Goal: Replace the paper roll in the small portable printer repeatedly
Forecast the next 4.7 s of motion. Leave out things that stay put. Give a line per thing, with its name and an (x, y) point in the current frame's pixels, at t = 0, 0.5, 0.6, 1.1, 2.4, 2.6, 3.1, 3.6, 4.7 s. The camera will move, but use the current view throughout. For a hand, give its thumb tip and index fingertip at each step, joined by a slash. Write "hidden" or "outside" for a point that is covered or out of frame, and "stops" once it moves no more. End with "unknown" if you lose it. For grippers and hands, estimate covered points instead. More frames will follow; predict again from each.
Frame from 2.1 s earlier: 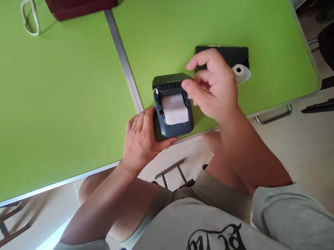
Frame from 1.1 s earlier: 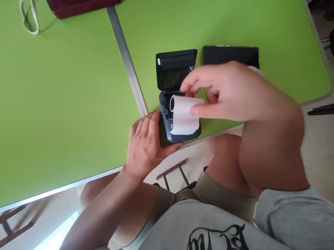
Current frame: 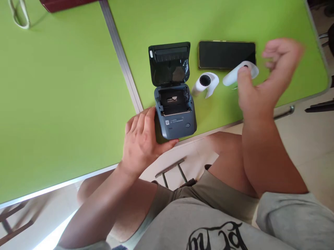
small dark portable printer with hinged lid: (174, 99) (174, 98) (174, 99) (175, 99) (175, 101) (177, 109) stops
thick paper roll with narrow core: (240, 73) (250, 69) (240, 73) (177, 95) (177, 110) (180, 120) stops
left hand: (182, 141)/(157, 109) (181, 139)/(158, 108) (181, 139)/(158, 108) (180, 138)/(159, 109) (179, 140)/(175, 121) (179, 140)/(176, 120) (181, 141)/(168, 108) (182, 140)/(169, 110) (184, 142)/(160, 102)
right hand: (243, 72)/(253, 50) (237, 73)/(251, 47) (229, 84)/(243, 57) (186, 96)/(173, 98) (204, 71)/(216, 46) (211, 84)/(210, 92) (182, 100)/(203, 112) (181, 103)/(203, 110) (179, 96)/(201, 105)

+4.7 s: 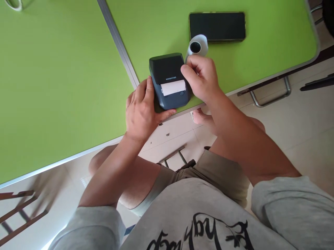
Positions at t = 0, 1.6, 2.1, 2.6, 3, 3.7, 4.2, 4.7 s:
small dark portable printer with hinged lid: (170, 81) (167, 70) stops
thin paper roll with wide black core: (196, 48) (196, 48) (196, 48) (196, 48) (196, 48) (192, 57) (185, 38) (169, 58)
thick paper roll with narrow core: (173, 87) (170, 80) (178, 35) (240, 29) (222, 39) (219, 36) stops
left hand: (178, 112)/(154, 78) (136, 35)/(146, 61) (132, 66)/(116, 70) (136, 71)/(122, 74) (134, 32)/(127, 63) (141, 68)/(141, 78) (140, 75)/(140, 80) (144, 79)/(142, 85)
right hand: (170, 67)/(193, 77) (175, 81)/(167, 67) (185, 38)/(178, 16) (221, 35)/(227, 31) (211, 53)/(224, 20) (183, 68)/(183, 48) (179, 53)/(173, 27) (173, 70)/(170, 60)

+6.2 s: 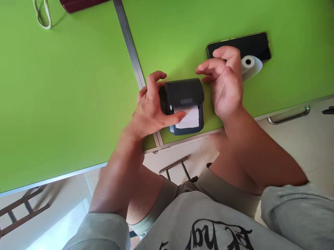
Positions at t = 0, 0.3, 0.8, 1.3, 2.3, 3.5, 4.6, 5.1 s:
small dark portable printer with hinged lid: (185, 106) (184, 107) (183, 107) (186, 106) (184, 106) (185, 106) (184, 96) (184, 96)
thin paper roll with wide black core: (187, 118) (189, 119) (187, 117) (187, 117) (187, 117) (187, 117) (184, 105) (247, 67)
left hand: (187, 116)/(169, 80) (184, 111)/(172, 87) (185, 102)/(175, 86) (185, 101)/(174, 82) (191, 137)/(172, 101) (188, 140)/(168, 99) (171, 126)/(166, 98) (163, 120)/(166, 96)
right hand: (216, 71)/(208, 57) (188, 96)/(187, 81) (184, 103)/(181, 85) (183, 104)/(177, 84) (193, 94)/(182, 84) (188, 105)/(190, 82) (191, 99)/(176, 91) (236, 72)/(220, 58)

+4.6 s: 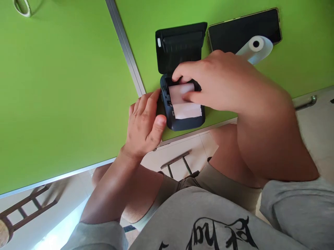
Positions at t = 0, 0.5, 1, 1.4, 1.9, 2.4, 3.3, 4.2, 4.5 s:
thin paper roll with wide black core: (183, 99) (257, 48) (222, 76) (214, 75) (215, 72) stops
thick paper roll with narrow core: (254, 49) (254, 49) (254, 49) (254, 49) (249, 53) (195, 74) (180, 100) (177, 96) (177, 102)
left hand: (168, 122)/(163, 92) (159, 115)/(163, 90) (170, 113)/(163, 89) (170, 114)/(163, 90) (172, 114)/(162, 90) (177, 114)/(161, 89) (173, 113)/(162, 90) stops
right hand: (190, 92)/(174, 83) (243, 54)/(223, 40) (205, 82)/(208, 78) (213, 83)/(211, 62) (237, 61)/(251, 31) (200, 79)/(187, 62) (184, 100)/(190, 111) (186, 99)/(176, 106) (189, 103)/(178, 115)

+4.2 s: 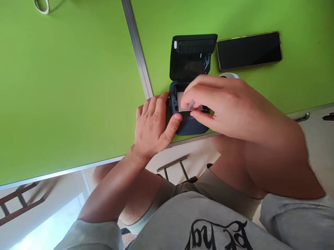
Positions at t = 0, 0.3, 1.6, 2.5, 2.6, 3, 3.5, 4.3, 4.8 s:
small dark portable printer with hinged lid: (189, 94) (189, 95) (190, 105) (190, 104) (191, 104) (190, 106) (191, 106) (190, 105) (193, 103)
thick paper roll with narrow core: (187, 102) (187, 109) (192, 119) stops
left hand: (182, 117)/(171, 96) (182, 117)/(171, 97) (195, 125)/(170, 92) (193, 125)/(179, 94) (192, 125)/(177, 93) (197, 137)/(172, 98) (194, 138)/(170, 98) (194, 136)/(172, 101) (195, 137)/(170, 96)
right hand: (195, 105)/(184, 111) (198, 110)/(187, 121) (199, 98)/(220, 121) (190, 102)/(219, 119) (192, 101)/(222, 117) (199, 94)/(218, 118) (202, 95)/(220, 117) (198, 103)/(223, 117) (209, 69)/(224, 81)

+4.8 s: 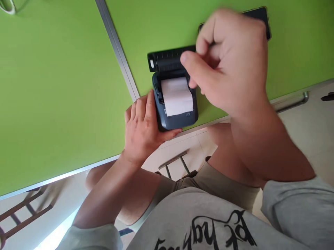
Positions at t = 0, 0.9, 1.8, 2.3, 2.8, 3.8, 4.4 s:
small dark portable printer with hinged lid: (175, 94) (173, 89) (174, 86) stops
thin paper roll with wide black core: (206, 70) (206, 70) (206, 70) (206, 70) (206, 70) (212, 109) (214, 88)
thick paper roll with narrow core: (176, 95) (186, 81) (218, 62) (232, 53) (234, 60) stops
right hand: (184, 54)/(200, 66) (181, 72)/(178, 52) unknown

